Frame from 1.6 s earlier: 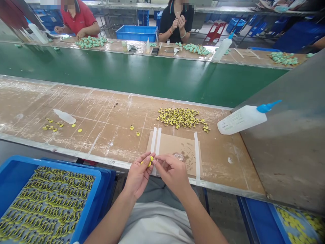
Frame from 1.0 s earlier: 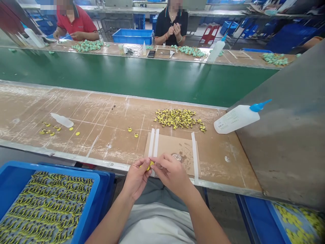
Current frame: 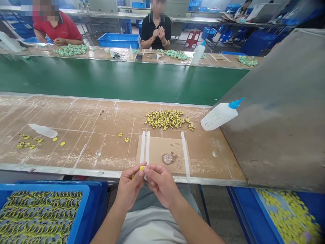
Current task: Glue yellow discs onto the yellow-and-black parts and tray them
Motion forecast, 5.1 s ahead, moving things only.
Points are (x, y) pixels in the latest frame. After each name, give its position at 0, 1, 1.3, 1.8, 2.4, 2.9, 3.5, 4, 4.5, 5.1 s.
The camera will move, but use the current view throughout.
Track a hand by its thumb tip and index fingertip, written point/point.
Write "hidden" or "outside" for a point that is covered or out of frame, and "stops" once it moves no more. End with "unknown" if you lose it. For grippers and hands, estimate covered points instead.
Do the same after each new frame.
yellow disc: (142, 168) (141, 153) (145, 151) (144, 150) (146, 152) (145, 151) (145, 151) (145, 151) (144, 152) (152, 160)
small yellow-and-black part: hidden (188, 129) (188, 128) (187, 130) (176, 150) (171, 153) (170, 153) (171, 153) (176, 154) (161, 158)
handful of yellow discs: hidden hidden hidden hidden (140, 156) (139, 155) (139, 156) (139, 155) (143, 161) (149, 169)
left hand: (142, 172)/(145, 165) (142, 155)/(139, 149) (145, 154)/(143, 147) (144, 152)/(143, 147) (146, 153)/(146, 149) (145, 152)/(145, 148) (145, 153)/(145, 148) (145, 153)/(145, 148) (144, 153)/(144, 149) (151, 160)/(151, 157)
right hand: (145, 169)/(144, 173) (190, 130)/(189, 130) (191, 130)/(190, 128) (186, 130)/(186, 129) (179, 152)/(178, 149) (175, 156)/(175, 153) (175, 157)/(174, 153) (175, 157)/(173, 153) (179, 154)/(181, 151) (164, 157)/(166, 152)

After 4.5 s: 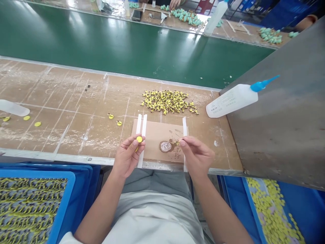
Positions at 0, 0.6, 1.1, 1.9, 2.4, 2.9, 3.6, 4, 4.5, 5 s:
yellow disc: (139, 139) (148, 149) (151, 149) (152, 155) (152, 156) (152, 156) (152, 156) (152, 157) (152, 154) (151, 155)
small yellow-and-black part: (177, 142) (160, 149) (161, 148) (156, 154) (155, 156) stops
handful of yellow discs: (137, 149) (144, 160) (140, 155) (140, 161) (140, 163) (140, 163) (140, 163) (139, 163) stops
left hand: (138, 141)/(139, 135) (146, 150)/(147, 145) (150, 152)/(150, 144) (152, 157)/(154, 151) (152, 159)/(154, 151) (153, 160)/(154, 151) (153, 158)/(155, 150) (153, 159)/(155, 152) (153, 158)/(155, 149) (151, 157)/(149, 155)
right hand: (181, 143)/(184, 139) (164, 148)/(167, 142) (165, 147)/(167, 141) (162, 154)/(162, 150) (161, 157)/(162, 154) (160, 157)/(161, 154) (159, 158)/(160, 156) stops

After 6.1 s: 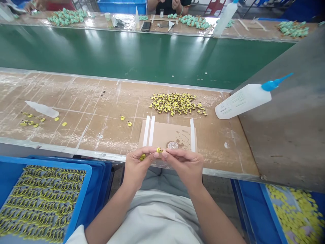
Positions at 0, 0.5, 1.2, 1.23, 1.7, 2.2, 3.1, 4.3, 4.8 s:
yellow disc: (158, 150) (159, 151) (157, 150) (157, 150) (150, 150) (136, 141) hidden (117, 126) (117, 126)
small yellow-and-black part: (160, 150) (161, 151) (160, 150) (159, 150) (152, 150) (138, 140) hidden (116, 124) (116, 124)
yellow disc: hidden hidden hidden hidden hidden hidden (94, 156) (149, 162) (170, 167)
handful of yellow discs: (143, 157) (144, 156) (142, 158) (141, 158) (134, 161) (117, 156) (96, 161) hidden hidden
left hand: (159, 154)/(158, 151) (159, 153)/(157, 148) (157, 155)/(154, 148) (156, 155)/(154, 148) (150, 155)/(148, 148) (125, 148)/(124, 141) (89, 151)/(93, 144) (147, 163)/(150, 158) (168, 167)/(170, 164)
right hand: (164, 155)/(167, 151) (164, 152)/(167, 150) (162, 148)/(164, 146) (162, 148)/(163, 147) (155, 150)/(157, 147) (138, 139)/(141, 135) (111, 132)/(109, 128) (157, 174)/(149, 168) (176, 176)/(175, 172)

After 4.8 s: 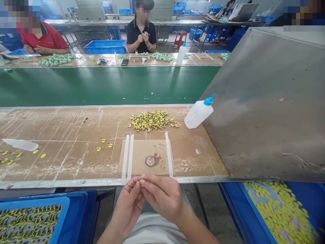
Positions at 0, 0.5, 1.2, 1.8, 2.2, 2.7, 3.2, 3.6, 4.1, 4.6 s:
yellow disc: (141, 182) (136, 174) (131, 165) (128, 158) (128, 157) (127, 153) (130, 149) (133, 148) stops
small yellow-and-black part: hidden hidden hidden hidden (168, 117) (171, 123) (165, 138) (154, 150) (151, 155) (150, 155)
handful of yellow discs: hidden hidden (128, 175) hidden hidden hidden hidden (127, 153) (126, 156) (127, 156)
left hand: (141, 182)/(143, 179) (153, 177)/(155, 174) (131, 165)/(131, 160) (129, 162)/(127, 153) (127, 161)/(125, 153) (127, 157)/(125, 150) (130, 150)/(129, 146) (133, 151)/(132, 145) stops
right hand: (146, 190)/(142, 185) (161, 186)/(155, 174) (171, 119)/(169, 114) (166, 117)/(167, 118) (169, 118)/(166, 118) (172, 122)/(171, 123) (166, 140)/(165, 137) (158, 152)/(157, 148) (155, 158)/(153, 153) (154, 158)/(150, 155)

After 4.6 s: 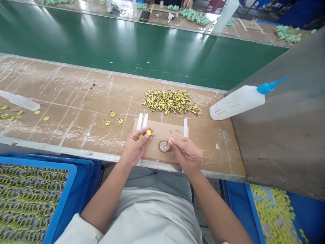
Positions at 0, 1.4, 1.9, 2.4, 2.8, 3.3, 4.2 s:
yellow disc: (149, 132) (148, 133) (153, 144) (153, 146) stops
small yellow-and-black part: (169, 141) (178, 142) (158, 144) (157, 144) (157, 145) stops
handful of yellow discs: (141, 137) (139, 138) (142, 149) (141, 151) (142, 152) (143, 152) (142, 155)
left hand: (149, 135)/(149, 128) (148, 136)/(147, 129) (153, 147)/(152, 138) (154, 150)/(152, 140) (155, 151)/(153, 141) stops
right hand: (172, 145)/(171, 141) (181, 143)/(183, 138) (163, 147)/(166, 142) (162, 146)/(165, 142) (162, 148)/(164, 143) (161, 148)/(164, 143) (161, 150)/(164, 145)

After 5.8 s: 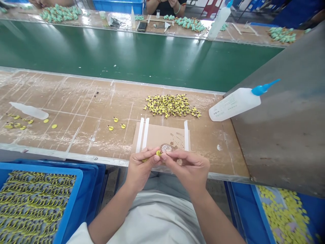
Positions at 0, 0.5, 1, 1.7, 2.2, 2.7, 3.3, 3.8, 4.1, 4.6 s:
yellow disc: (158, 153) (155, 152) (155, 151) (158, 151) (157, 152) (157, 151) (155, 153) (152, 150) stops
small yellow-and-black part: (160, 153) (157, 152) (157, 152) (160, 151) (159, 152) (159, 152) (158, 153) (155, 151) stops
left hand: (160, 157)/(159, 149) (156, 155)/(153, 153) (155, 155)/(152, 153) (159, 157)/(158, 152) (159, 158)/(158, 150) (159, 156)/(157, 148) (156, 157)/(156, 150) (152, 154)/(151, 147) (152, 153)/(150, 146) (155, 154)/(153, 146)
right hand: (165, 157)/(167, 154) (161, 155)/(163, 153) (160, 156)/(163, 153) (164, 155)/(168, 154) (161, 156)/(166, 155) (162, 154)/(166, 153) (161, 154)/(165, 153) (158, 152)/(160, 151) stops

